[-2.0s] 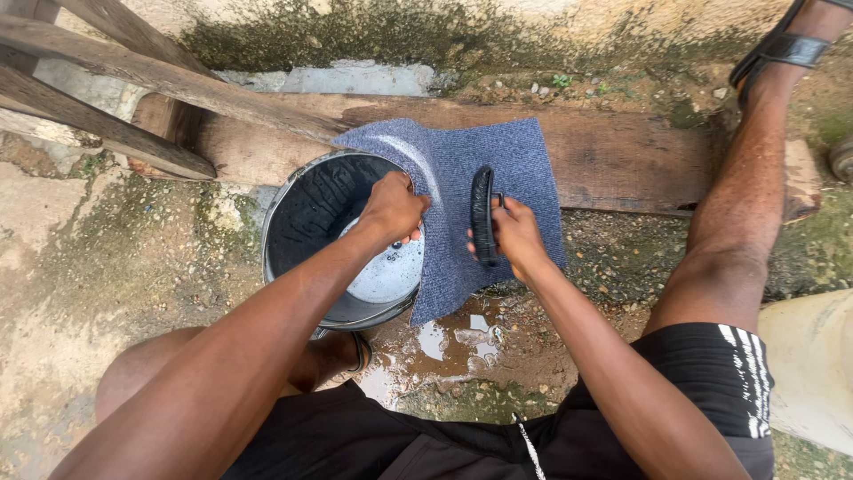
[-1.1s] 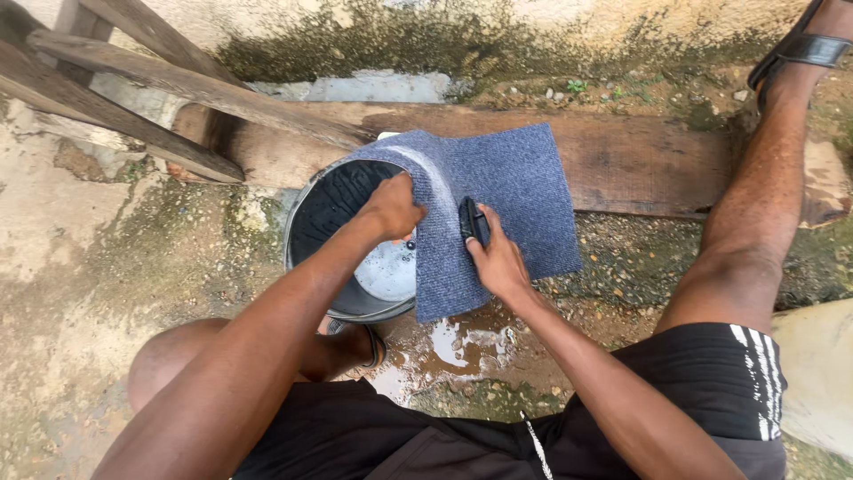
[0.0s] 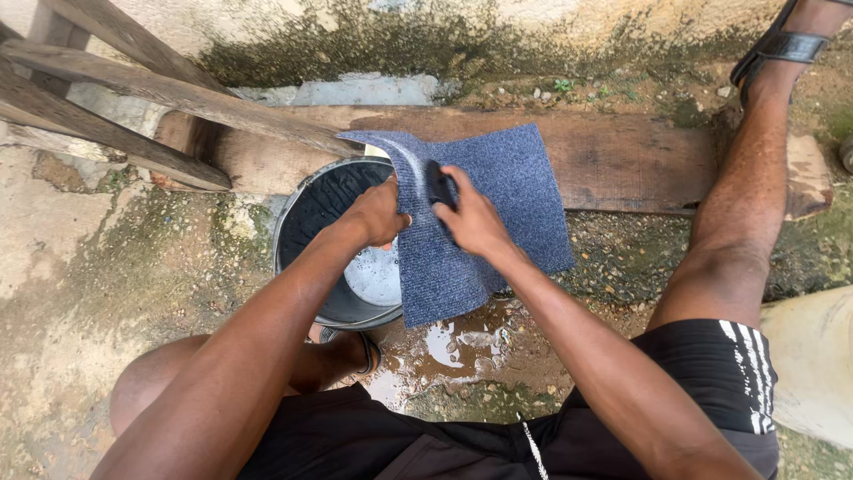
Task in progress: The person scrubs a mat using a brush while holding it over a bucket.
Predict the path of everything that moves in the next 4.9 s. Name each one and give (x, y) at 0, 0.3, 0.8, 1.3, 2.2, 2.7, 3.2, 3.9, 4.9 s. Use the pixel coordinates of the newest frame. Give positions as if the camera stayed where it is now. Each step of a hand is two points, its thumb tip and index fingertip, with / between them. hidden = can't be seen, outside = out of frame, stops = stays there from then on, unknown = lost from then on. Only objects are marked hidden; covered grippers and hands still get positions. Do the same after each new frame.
black scrub brush: (441, 195) (432, 181) (415, 156) (427, 166) (464, 226) (440, 235) (440, 228) (451, 220) (429, 188)
left hand: (408, 221)/(392, 180) (411, 219)/(400, 186) (409, 222)/(382, 179) (413, 222)/(386, 180) (412, 221)/(394, 191) (405, 220)/(385, 174) (403, 220)/(380, 169) (415, 224)/(395, 188) (410, 226)/(387, 208)
right hand: (440, 209)/(447, 169) (428, 196)/(430, 152) (411, 182)/(406, 121) (428, 180)/(421, 139) (468, 249)/(472, 216) (444, 257)/(443, 219) (447, 250)/(443, 214) (456, 245)/(450, 210) (436, 217)/(425, 181)

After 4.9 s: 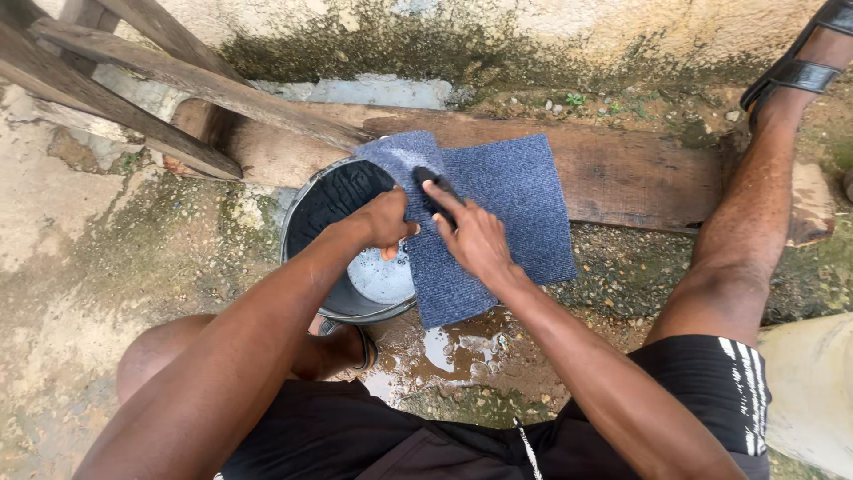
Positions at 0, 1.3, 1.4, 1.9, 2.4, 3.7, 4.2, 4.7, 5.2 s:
black scrub brush: (436, 193) (402, 152) (440, 149) (453, 221) (467, 241) (477, 223) (450, 223) (478, 244) (464, 224)
left hand: (415, 229)/(393, 210) (417, 230)/(393, 204) (413, 232)/(391, 200) (417, 219)/(395, 236) (416, 207)/(396, 217) (412, 211)/(392, 214) (412, 208)/(387, 219) (413, 212)/(392, 214) (414, 214)/(395, 216)
right hand: (440, 221)/(432, 185) (420, 177)/(393, 155) (445, 169)/(429, 150) (459, 245)/(458, 213) (464, 255)/(480, 208) (480, 255)/(500, 223) (456, 254)/(472, 247) (472, 252)/(487, 249) (466, 261)/(479, 250)

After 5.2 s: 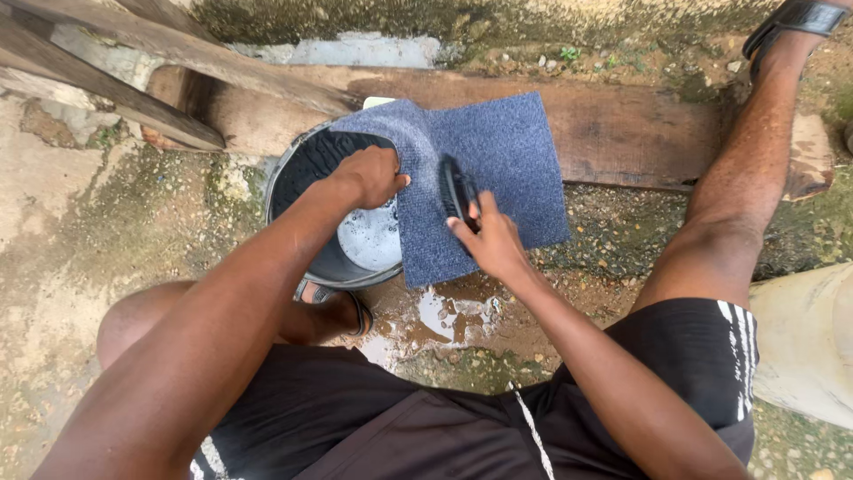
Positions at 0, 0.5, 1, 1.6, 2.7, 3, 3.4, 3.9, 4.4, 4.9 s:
blue carpet mat: (471, 180) (467, 180) (469, 181) (463, 180) (452, 176) (453, 180) (454, 178) stops
black scrub brush: (457, 192) (468, 204) (463, 194) (489, 208) (441, 194) (422, 199) (433, 209) (453, 194) (452, 195) (429, 176)
left hand: (405, 182)/(386, 185) (406, 180)/(388, 183) (406, 181)/(385, 187) (406, 179)/(386, 180) (398, 184)/(370, 201) (390, 186)/(364, 204) (391, 187)/(363, 206) (392, 191)/(363, 206) (389, 186)/(365, 198) (388, 184)/(368, 197)
right hand: (459, 229)/(473, 218) (464, 226)/(475, 216) (463, 223)/(479, 213) (481, 225)/(495, 225) (433, 219)/(451, 179) (429, 224)/(446, 174) (449, 230)/(457, 179) (458, 225)/(468, 176) (458, 226)/(468, 171) (448, 212)/(462, 156)

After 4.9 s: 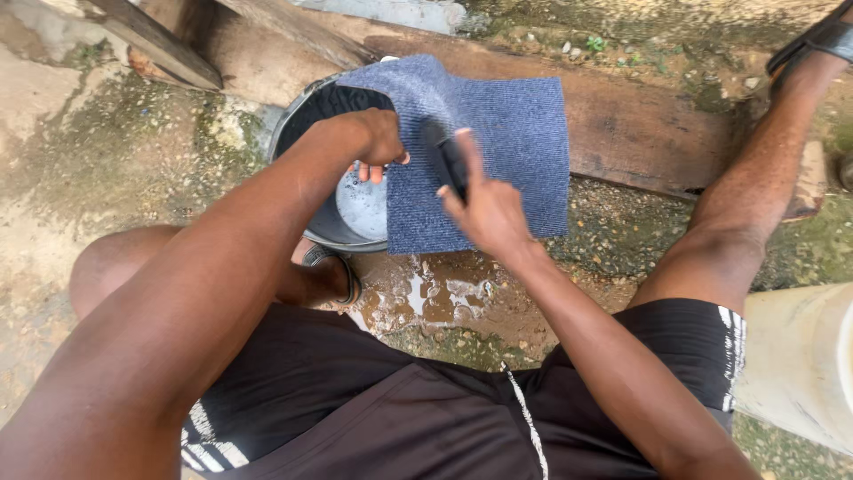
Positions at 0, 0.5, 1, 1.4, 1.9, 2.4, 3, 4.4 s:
black scrub brush: (446, 156) (461, 133) (469, 127) (472, 133) (467, 137) (462, 142) (421, 90) (464, 153)
left hand: (404, 158)/(381, 170) (405, 164)/(380, 175) (409, 167)/(386, 180) (414, 162)/(386, 176) (398, 134)/(365, 65) (403, 123)/(372, 56) (404, 132)/(380, 64) (396, 133)/(385, 58)
right hand: (461, 195)/(483, 140) (454, 167)/(483, 117) (461, 157)/(487, 107) (465, 158)/(490, 131) (461, 166)/(487, 143) (459, 172)/(481, 148) (426, 123)/(444, 82) (461, 189)/(475, 139)

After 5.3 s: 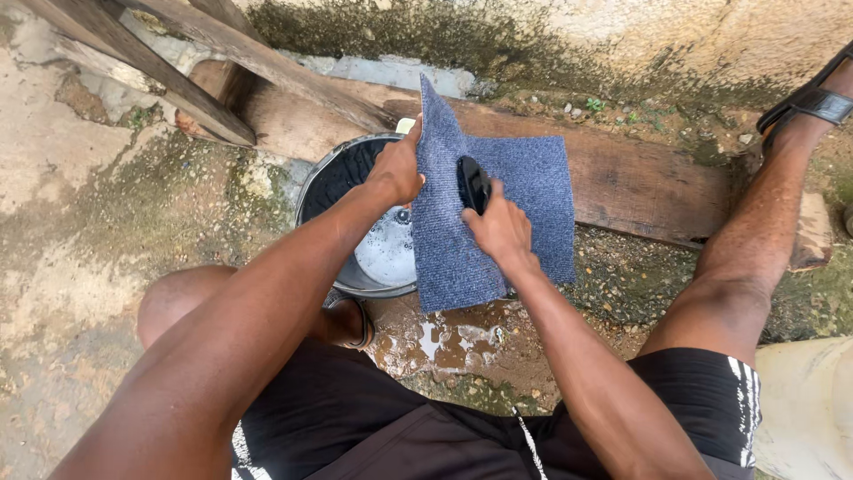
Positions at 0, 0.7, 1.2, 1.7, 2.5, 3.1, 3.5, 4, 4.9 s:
black scrub brush: (473, 187) (465, 171) (464, 197) (495, 200) (492, 207) (453, 199) (474, 171) (446, 140) (472, 182)
left hand: (420, 181)/(416, 113) (421, 181)/(419, 112) (419, 184)/(413, 116) (414, 184)/(413, 113) (417, 178)/(413, 111) (418, 180)/(416, 114) (417, 183)/(387, 124) (421, 188)/(400, 120) (418, 189)/(406, 122)
right hand: (461, 220)/(479, 181) (453, 204)/(475, 177) (470, 220)/(491, 209) (487, 227)/(505, 220) (481, 228)/(499, 224) (471, 226)/(483, 172) (472, 196)/(483, 150) (445, 157)/(462, 116) (470, 206)/(490, 171)

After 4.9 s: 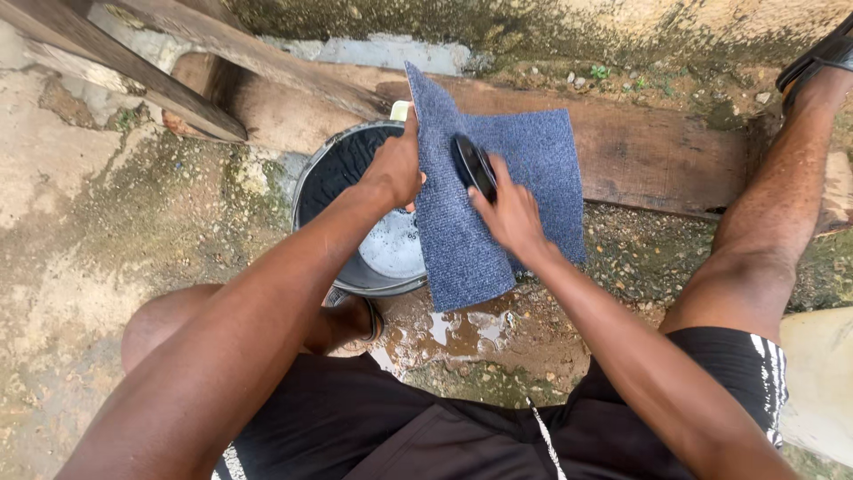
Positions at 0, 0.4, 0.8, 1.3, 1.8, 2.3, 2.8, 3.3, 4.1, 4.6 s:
black scrub brush: (473, 168) (465, 178) (479, 213) (446, 145) (472, 209) (451, 173) (413, 188) (361, 213) (389, 226) (401, 167)
left hand: (416, 179)/(400, 108) (414, 179)/(404, 104) (416, 181)/(395, 108) (414, 182)/(394, 112) (420, 178)/(401, 105) (397, 174)/(389, 134) (406, 198)/(391, 181) (355, 204)/(352, 201) (385, 225)/(374, 222) (406, 172)/(384, 181)
right hand: (472, 193)/(492, 155) (468, 201)/(485, 165) (489, 236)/(499, 193) (447, 170)/(469, 127) (477, 231)/(493, 196) (454, 202)/(469, 157) (427, 208)/(435, 161) (436, 206)/(431, 162) (444, 224)/(453, 200) (427, 216)/(448, 195)

